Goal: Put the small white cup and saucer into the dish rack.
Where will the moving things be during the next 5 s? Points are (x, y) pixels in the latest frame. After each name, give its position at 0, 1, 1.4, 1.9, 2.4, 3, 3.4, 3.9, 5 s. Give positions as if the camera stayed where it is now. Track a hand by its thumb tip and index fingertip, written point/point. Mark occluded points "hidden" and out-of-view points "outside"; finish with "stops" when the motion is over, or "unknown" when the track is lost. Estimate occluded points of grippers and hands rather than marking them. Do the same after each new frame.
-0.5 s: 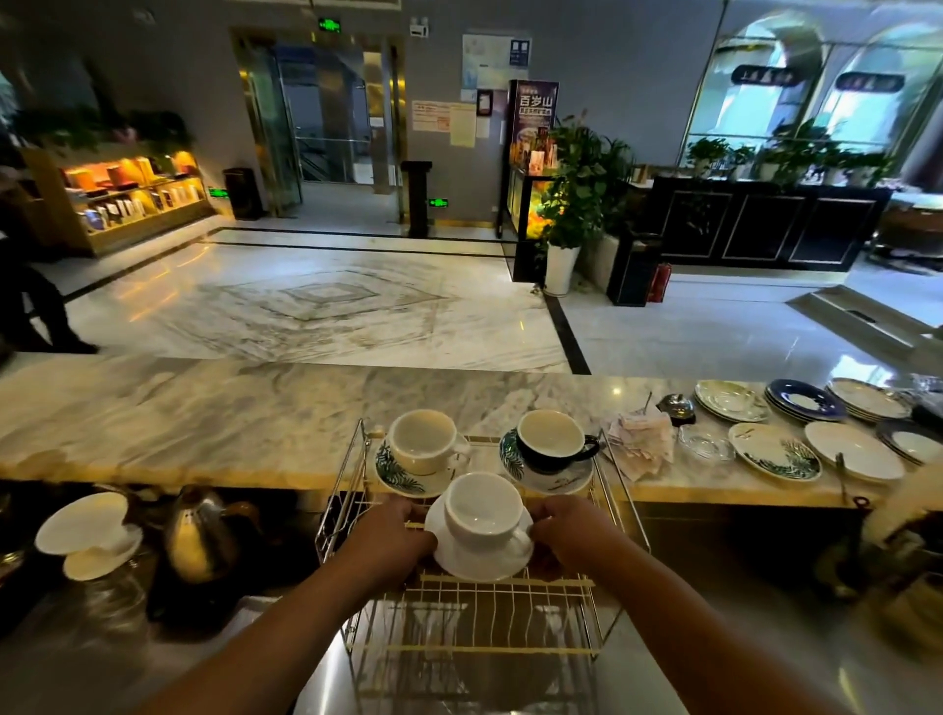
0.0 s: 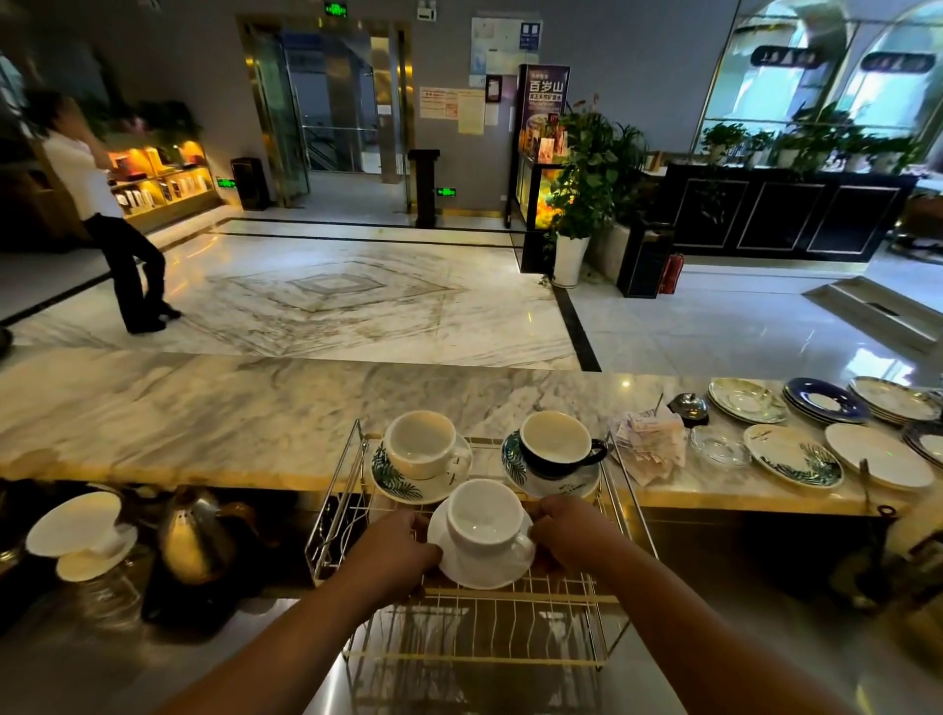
left hand: (434, 556)/(432, 528) (444, 512)/(466, 500) (449, 503)/(471, 491) (438, 538)/(434, 520) (445, 535)/(442, 517) (464, 432)/(404, 425) (448, 458)/(421, 423) (457, 459)/(429, 416) (422, 478)/(409, 476)
right hand: (536, 530)/(523, 528) (527, 503)/(506, 505) (529, 534)/(509, 519) (537, 526)/(527, 530) (537, 530)/(529, 528) (535, 462)/(531, 397) (513, 436)/(552, 424) (515, 436)/(548, 418) (553, 466)/(555, 471)

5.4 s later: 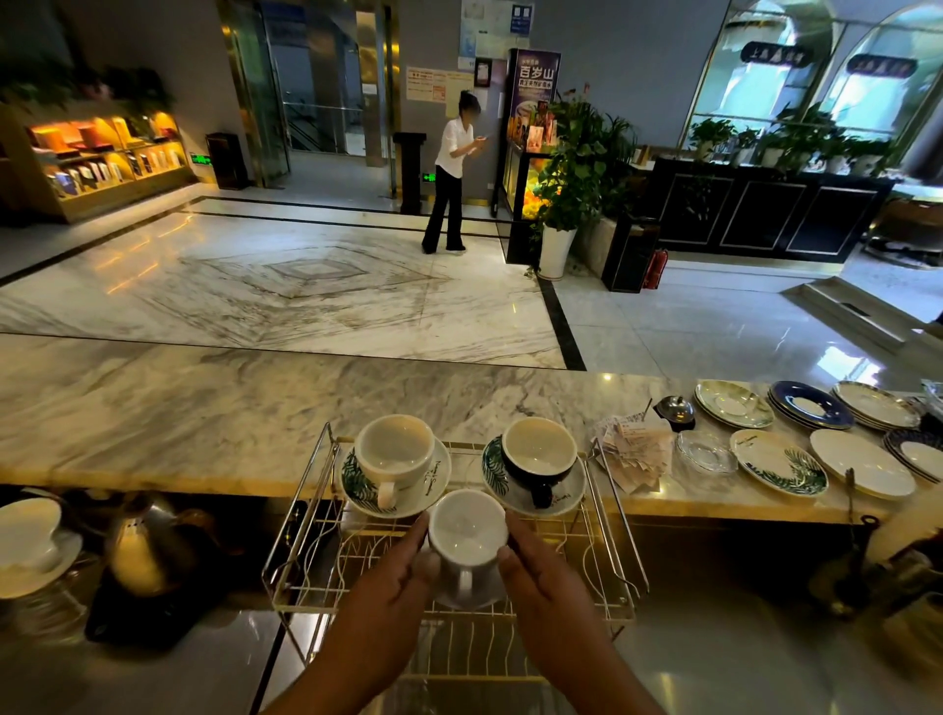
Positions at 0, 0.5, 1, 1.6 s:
left hand: (437, 548)/(437, 505) (426, 574)/(424, 522) (424, 559)/(413, 521) (400, 487)/(388, 494)
right hand: (498, 545)/(490, 502) (507, 572)/(513, 520) (525, 563)/(528, 517) (537, 488)/(541, 494)

